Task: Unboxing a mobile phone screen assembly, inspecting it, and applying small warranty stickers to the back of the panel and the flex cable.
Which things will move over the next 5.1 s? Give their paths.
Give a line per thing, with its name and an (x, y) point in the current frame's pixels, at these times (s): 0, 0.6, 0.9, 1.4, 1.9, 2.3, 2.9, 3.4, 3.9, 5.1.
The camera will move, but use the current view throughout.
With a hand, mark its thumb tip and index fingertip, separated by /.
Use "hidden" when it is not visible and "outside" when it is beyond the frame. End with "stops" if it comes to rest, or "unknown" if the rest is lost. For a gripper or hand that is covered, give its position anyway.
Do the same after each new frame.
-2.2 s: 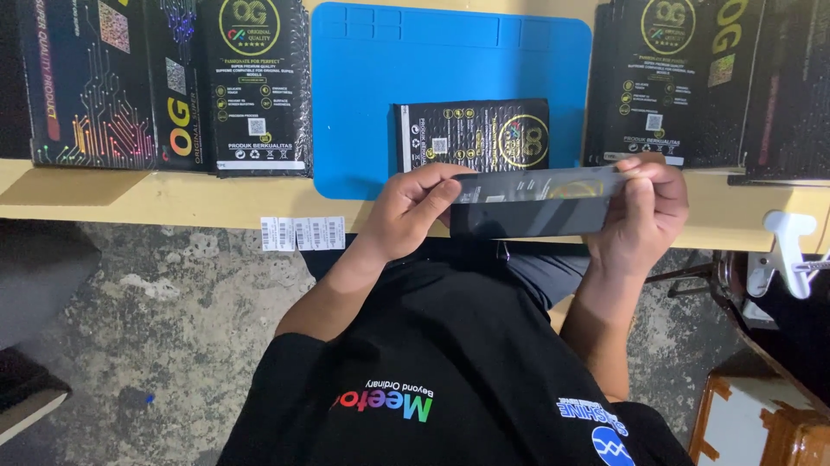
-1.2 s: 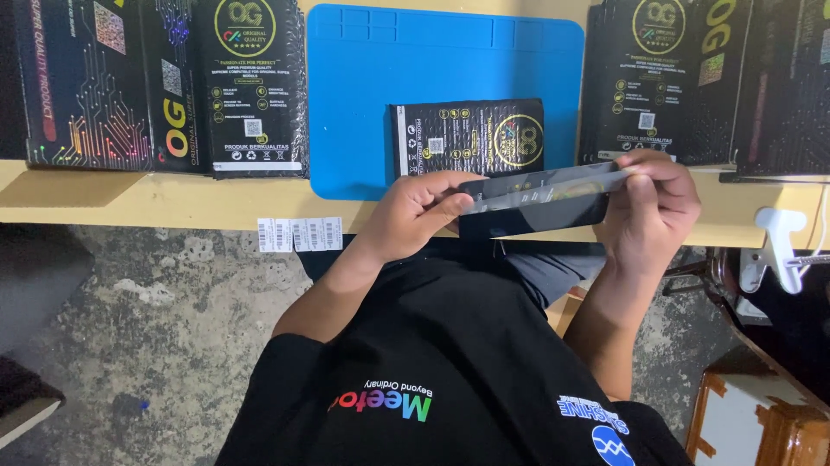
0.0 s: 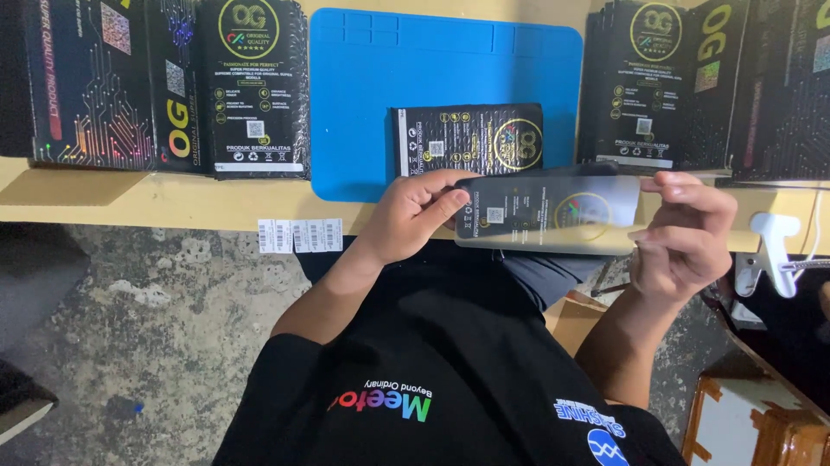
phone screen assembly with printed film: (542, 203) (541, 208) (542, 230) (538, 194) (537, 188) (536, 184) (515, 126) (516, 127) (511, 124) (488, 100)
left hand: (462, 195)/(480, 177) (462, 195)/(480, 181) (457, 190)/(480, 189) (461, 197)/(479, 177) (465, 202)/(480, 178) (461, 199)/(477, 175) (453, 188)/(451, 146) (454, 196)/(451, 147) (449, 192)/(446, 141) (446, 184)/(419, 127)
right hand: (650, 230)/(640, 239) (642, 265)/(639, 267) (611, 287)/(631, 297) (653, 236)/(637, 248) (652, 232)/(645, 240) (660, 225)/(647, 231) (501, 254)/(498, 186) (473, 245)/(471, 175) (613, 146)/(647, 82) (466, 161)/(459, 154)

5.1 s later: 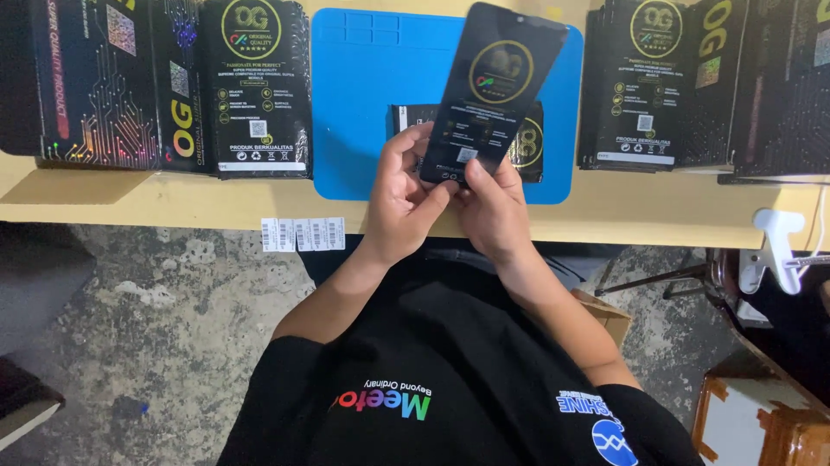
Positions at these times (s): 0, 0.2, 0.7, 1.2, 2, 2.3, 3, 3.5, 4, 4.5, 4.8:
phone screen assembly with printed film: (490, 98) (489, 96) (463, 94) (460, 90) (474, 99) (475, 99) (475, 106) (453, 103) (439, 94) (451, 100) (467, 106)
left hand: (450, 182)/(422, 126) (443, 183)/(422, 131) (446, 182)/(417, 132) (442, 179)/(416, 134) (452, 190)/(438, 142) (445, 183)/(442, 148) (437, 174)/(448, 156) (451, 177)/(452, 163) (447, 175)/(450, 156) (456, 177)/(463, 164) (442, 181)/(449, 157)
right hand: (469, 160)/(462, 153) (488, 152)/(468, 136) (461, 161)/(459, 136) (501, 151)/(465, 131) (467, 172)/(464, 145) (468, 171)/(465, 142) (482, 171)/(470, 145) (464, 170)/(468, 166) (523, 151)/(474, 132) (509, 148)/(481, 135) (478, 174)/(469, 145)

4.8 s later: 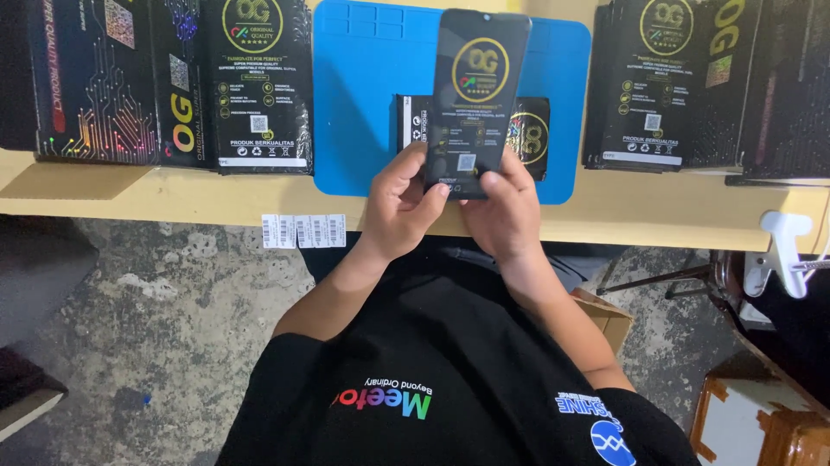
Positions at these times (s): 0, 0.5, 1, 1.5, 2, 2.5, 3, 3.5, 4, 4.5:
phone screen assembly with printed film: (473, 105) (475, 120) (472, 123) (479, 116) (488, 114) (473, 125) (467, 125) (453, 137) (453, 136) (465, 134)
left hand: (447, 180)/(454, 157) (450, 175)/(457, 153) (429, 168)/(444, 152) (433, 171)/(452, 159) (425, 166)/(450, 145) (437, 168)/(451, 142) (410, 158)/(439, 135) (414, 163)/(430, 133) (418, 169)/(427, 134) (430, 176)/(443, 156)
right hand: (483, 174)/(475, 144) (465, 188)/(467, 154) (461, 189)/(465, 151) (466, 186)/(471, 149) (469, 184)/(475, 147) (462, 190)/(466, 154) (455, 196)/(458, 156) (451, 199)/(452, 161) (451, 200)/(451, 160) (458, 199)/(459, 161)

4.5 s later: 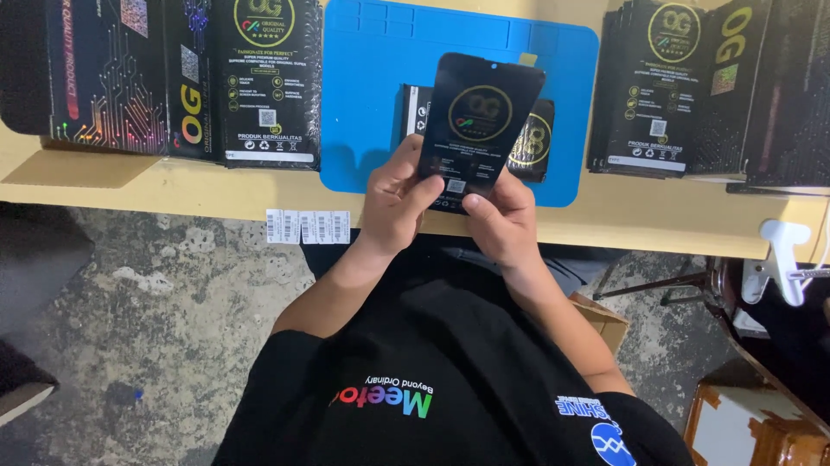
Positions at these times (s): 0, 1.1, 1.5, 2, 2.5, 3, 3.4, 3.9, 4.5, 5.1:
phone screen assembly with printed film: (473, 135) (431, 165) (433, 166) (436, 163) (449, 155) (439, 167) (434, 167) (447, 163) (539, 113) (464, 106)
left hand: (438, 175)/(452, 156) (429, 167)/(421, 130) (428, 170)/(418, 125) (402, 151)/(423, 123) (400, 161)/(426, 108) (437, 141)/(440, 131) (394, 128)/(424, 124) (361, 124)/(430, 101) (473, 179)/(492, 135) (442, 175)/(475, 130)
right hand: (463, 199)/(466, 161) (447, 209)/(436, 182) (453, 213)/(442, 185) (455, 211)/(442, 183) (464, 209)/(456, 177) (458, 213)/(450, 183) (456, 216)/(444, 186) (465, 212)/(455, 180) (502, 185)/(521, 149) (452, 207)/(475, 150)

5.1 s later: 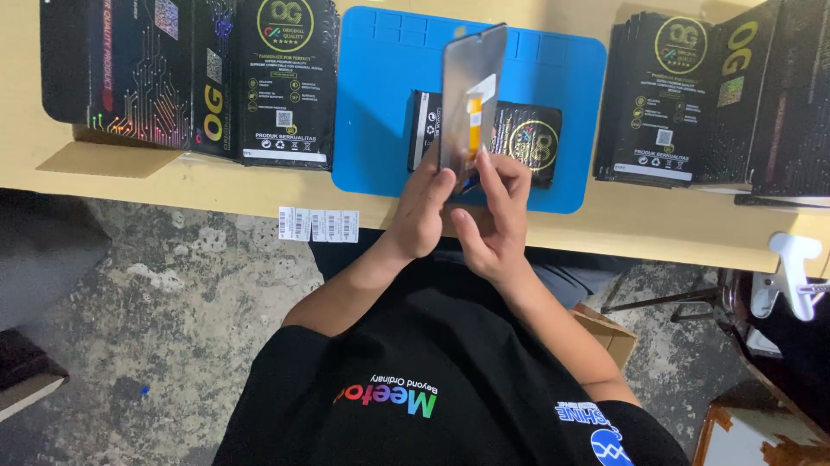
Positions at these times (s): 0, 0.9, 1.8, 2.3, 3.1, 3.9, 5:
phone screen assembly with printed film: (471, 111) (414, 103) (175, 148) (193, 144) (480, 142) (483, 145) (476, 149)
small white barcode sticker: (350, 227) (350, 227) (350, 227) (360, 237) (497, 167) (466, 164) (457, 167)
left hand: (448, 177)/(481, 134) (436, 204)/(421, 120) (246, 251)/(184, 166) (258, 252)/(202, 159) (450, 227)/(462, 149) (445, 225)/(462, 154) (450, 230)/(458, 161)
right hand: (457, 209)/(481, 154) (475, 209)/(444, 205) (383, 282)/(352, 240) (417, 278)/(366, 250) (493, 165)/(531, 185) (463, 157)/(499, 190) (474, 149)/(548, 107)

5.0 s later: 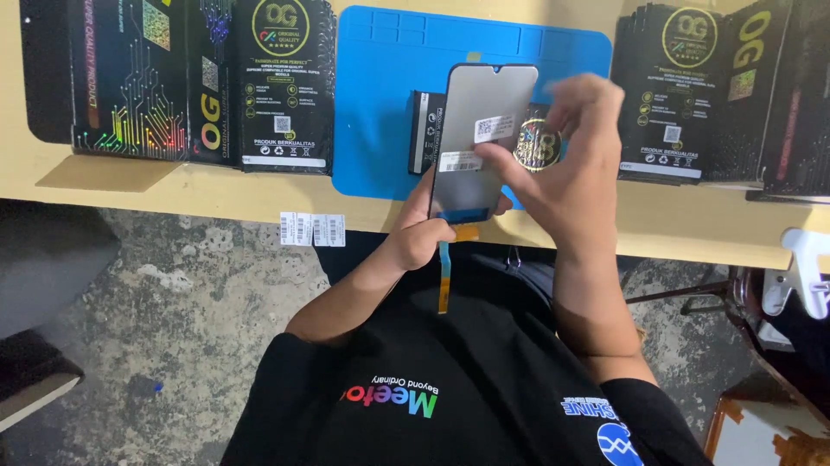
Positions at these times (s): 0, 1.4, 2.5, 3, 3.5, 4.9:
phone screen assembly with printed film: (480, 142) (455, 123) (461, 125) (461, 125) (473, 129) (581, 130)
small white barcode sticker: (460, 162) (439, 143) (446, 144) (446, 145) (456, 149) hidden
left hand: (455, 226)/(461, 155) (441, 210)/(459, 133) (444, 207)/(462, 137) (454, 206)/(458, 135) (452, 204)/(465, 139) (527, 211)/(557, 116)
right hand: (477, 144)/(553, 98) (528, 294)/(525, 264) (518, 281)/(510, 254) (512, 280)/(508, 254) (463, 254)/(483, 228) (572, 161)/(601, 109)

